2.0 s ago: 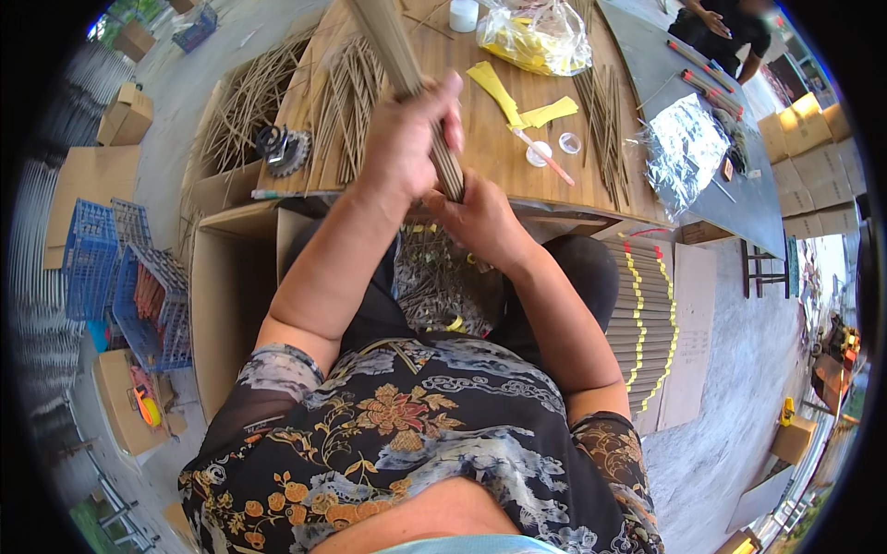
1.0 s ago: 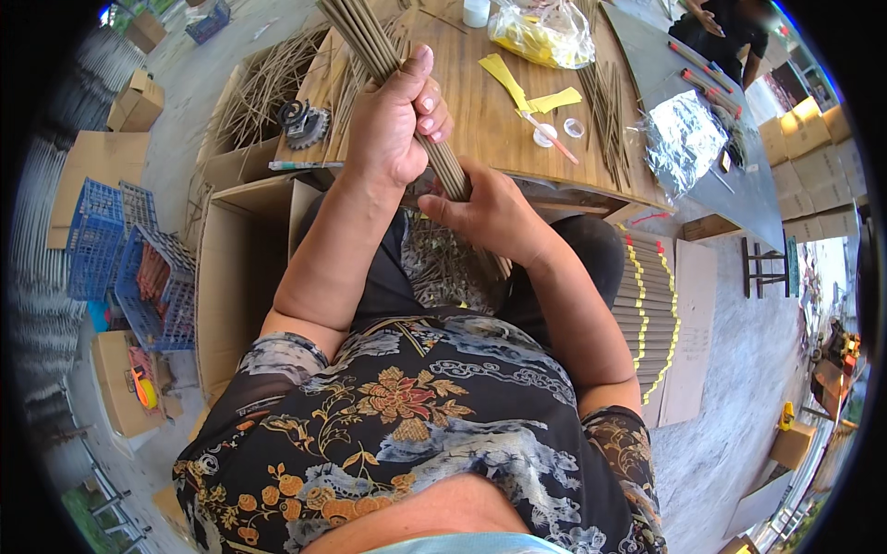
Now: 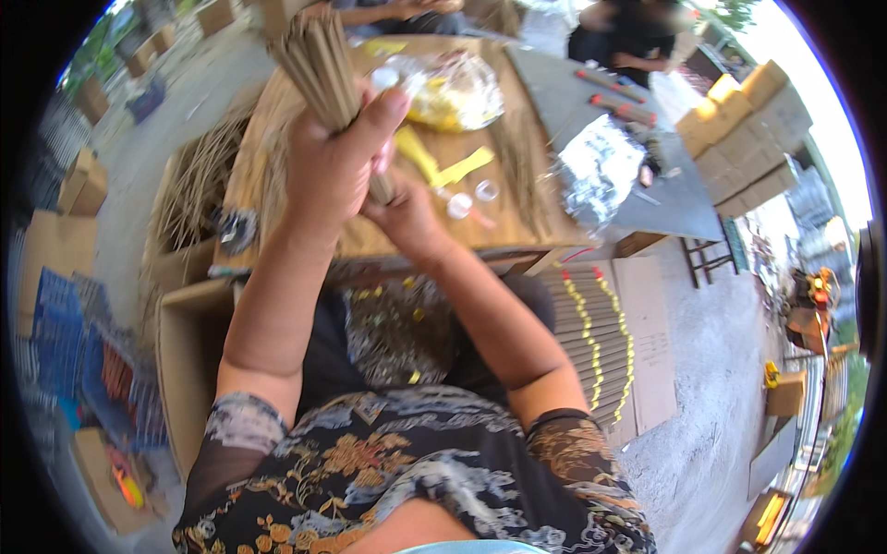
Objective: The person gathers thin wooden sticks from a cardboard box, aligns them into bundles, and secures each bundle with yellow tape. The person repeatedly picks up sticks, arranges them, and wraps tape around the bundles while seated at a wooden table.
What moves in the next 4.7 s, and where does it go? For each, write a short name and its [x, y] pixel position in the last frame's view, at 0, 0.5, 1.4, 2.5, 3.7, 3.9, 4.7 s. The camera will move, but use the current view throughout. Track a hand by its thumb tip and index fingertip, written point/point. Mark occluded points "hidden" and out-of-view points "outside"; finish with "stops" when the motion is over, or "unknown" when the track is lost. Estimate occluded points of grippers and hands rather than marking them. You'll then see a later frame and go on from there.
bundle of thin brown sticks: [353, 125] [369, 144] [368, 130] [434, 158] [516, 240] [529, 232] [521, 220]
left hand: [396, 96]/[378, 126] [406, 132]/[395, 151] [401, 120]/[386, 140] [422, 256]/[423, 235] [463, 326]/[456, 311] [459, 303]/[439, 280] [455, 304]/[447, 283]
right hand: [351, 200]/[356, 186] [364, 201]/[367, 193] [370, 218]/[374, 217] [389, 257]/[403, 171] [487, 220]/[485, 257] [496, 205]/[489, 249] [483, 211]/[480, 253]

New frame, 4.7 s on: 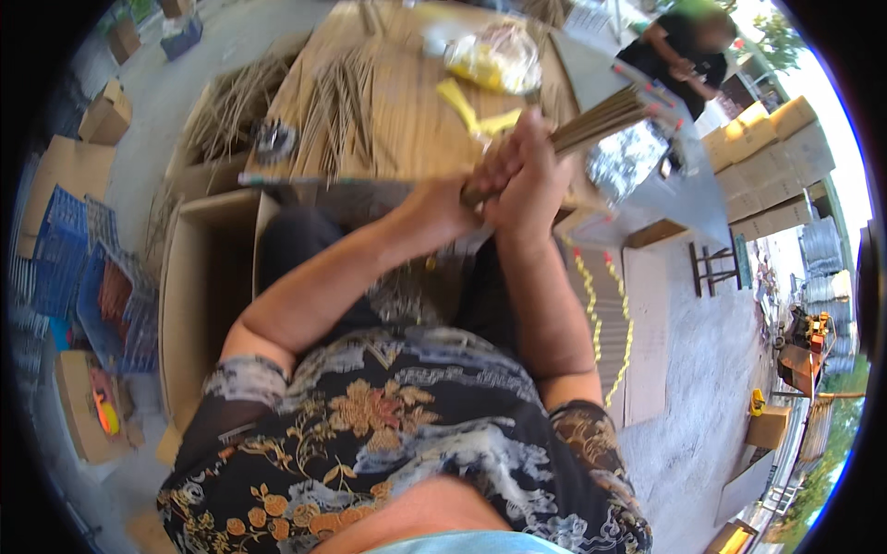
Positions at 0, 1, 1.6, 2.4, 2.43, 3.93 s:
bundle of thin brown sticks: [557, 143] [536, 133] [525, 155] [561, 157] [566, 159] [458, 179]
left hand: [486, 217]/[480, 201] [463, 200]/[467, 182] [488, 207]/[481, 195] [509, 226]/[511, 216] [513, 228]/[515, 217] [402, 211]/[413, 246]
right hand: [530, 122]/[522, 157] [508, 110]/[504, 139] [532, 128]/[520, 147] [573, 146]/[557, 163] [579, 150]/[563, 166] [460, 129]/[455, 153]

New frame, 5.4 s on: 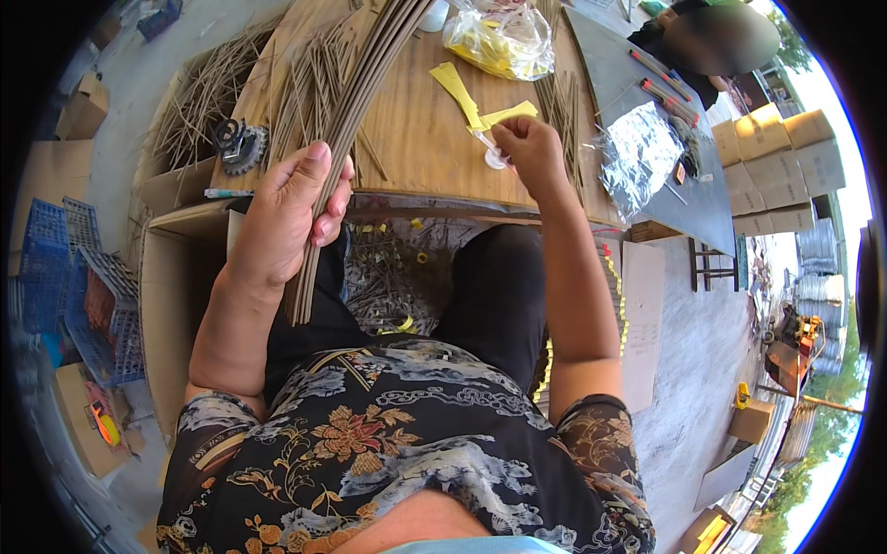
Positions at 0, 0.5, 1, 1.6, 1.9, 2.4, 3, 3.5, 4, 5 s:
bundle of thin brown sticks: [341, 143] [360, 119] [365, 117] [357, 154] [394, 180] [389, 248] [388, 254] [390, 256] [389, 261] [406, 260]
yellow paper strip: hidden hidden [474, 95] [410, 194] [403, 197] [392, 264] [384, 267] [385, 262] [386, 270] [378, 243]
left hand: [322, 146]/[350, 175] [343, 125]/[364, 151] [342, 122]/[367, 149] [341, 139]/[364, 170] [375, 170]/[398, 202] [375, 249]/[400, 257] [370, 265]/[397, 248] [372, 266]/[402, 268] [372, 257]/[399, 288] [396, 282]/[401, 245]
right hand: [491, 131]/[493, 134] [466, 117]/[480, 113] [483, 100]/[486, 98] [424, 202]/[423, 195] [408, 222]/[412, 196] [402, 276]/[394, 298] [384, 281]/[392, 306] [385, 281]/[393, 306] [394, 280]/[392, 302] [407, 290]/[407, 288]

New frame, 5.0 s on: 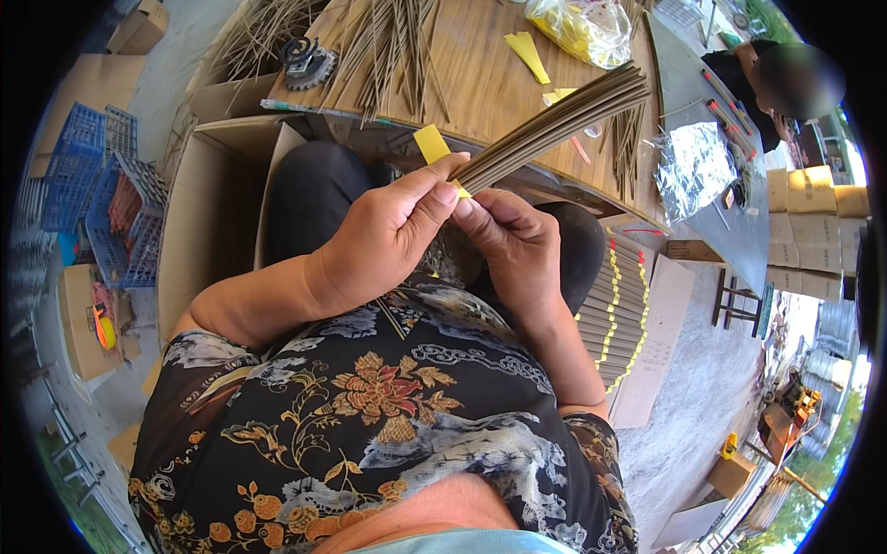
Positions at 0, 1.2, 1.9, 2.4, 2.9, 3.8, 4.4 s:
bundle of thin brown sticks: [464, 181] [484, 220] [478, 197] [480, 189] [483, 185] [490, 170] [484, 178]
yellow paper strip: [441, 158] [453, 194] [443, 185] [449, 202] [465, 206] [483, 174] [475, 183]
left hand: [452, 197]/[462, 168] [477, 208]/[494, 205] [466, 199]/[459, 240] [460, 219]/[471, 178] [463, 222]/[488, 164] [465, 197]/[492, 146] [464, 216]/[491, 156]
right hand: [459, 211]/[457, 212] [481, 252]/[469, 202] [482, 195]/[478, 184] [478, 193]/[481, 183] [489, 185]/[488, 183] [484, 183]/[487, 174] [478, 199]/[489, 166]

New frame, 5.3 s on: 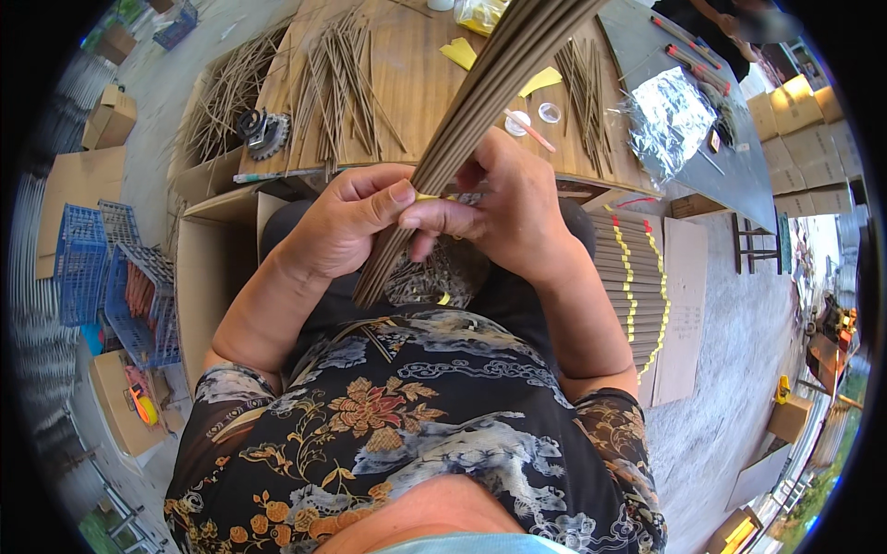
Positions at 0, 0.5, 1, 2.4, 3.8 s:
bundle of thin brown sticks: [427, 183] [413, 125] [439, 106] [501, 126] [443, 95]
yellow paper strip: [424, 197] [420, 133] [446, 111] [505, 127] [444, 91]
flat pink glue spatula: [531, 132] [517, 120] [516, 120] [527, 120] [464, 100]
left hand: [404, 182]/[441, 189] [398, 121]/[428, 132] [427, 101]/[451, 113] [499, 117]/[512, 129] [430, 81]/[465, 92]
right hand: [413, 215]/[460, 175] [536, 135]/[548, 132] [525, 133]/[538, 141] [539, 130]/[541, 133] [495, 118]/[487, 118]

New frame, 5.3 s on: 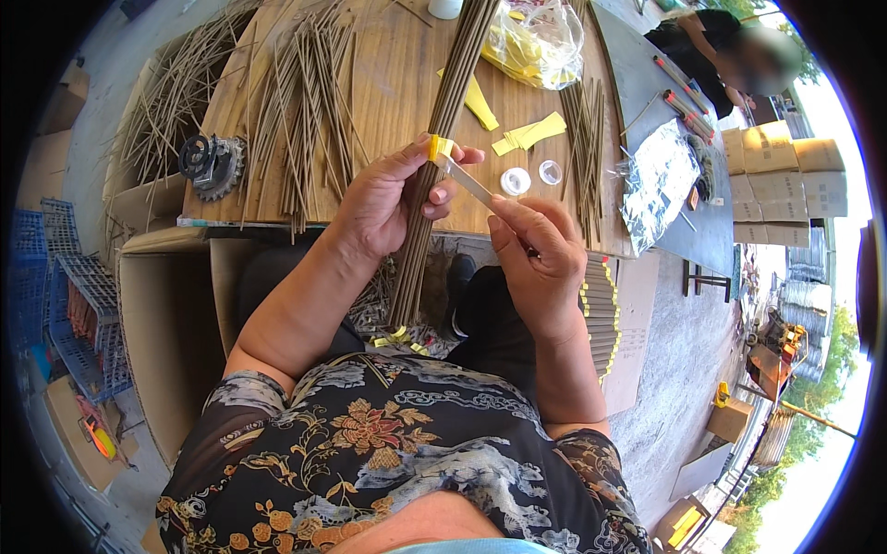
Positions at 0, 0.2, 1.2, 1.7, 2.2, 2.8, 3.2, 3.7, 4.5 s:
bundle of thin brown sticks: [435, 152] [438, 153] [445, 163] [451, 167] [442, 175] [433, 165] [422, 154] [411, 204] [377, 242]
yellow paper strip: [441, 150] [442, 152] [454, 165] [448, 173] [442, 181] [425, 180] [424, 157] [419, 221] hidden
flat pink glue spatula: [474, 187] [479, 182] [522, 175] [514, 178] stops
left hand: [422, 131]/[465, 149] [426, 133]/[465, 151] [440, 151]/[460, 159] [435, 164]/[466, 177] [415, 164]/[453, 185] [407, 159]/[439, 176] [407, 143]/[447, 143] [354, 123]/[392, 88] [331, 100]/[358, 95]
right hand: [500, 222]/[502, 200] [503, 219]/[505, 197] [509, 183]/[529, 163] [450, 177]/[437, 157] [448, 191]/[445, 183] [435, 180]/[431, 179] [487, 163]/[466, 116] [430, 248]/[430, 242] [347, 247]/[368, 260]

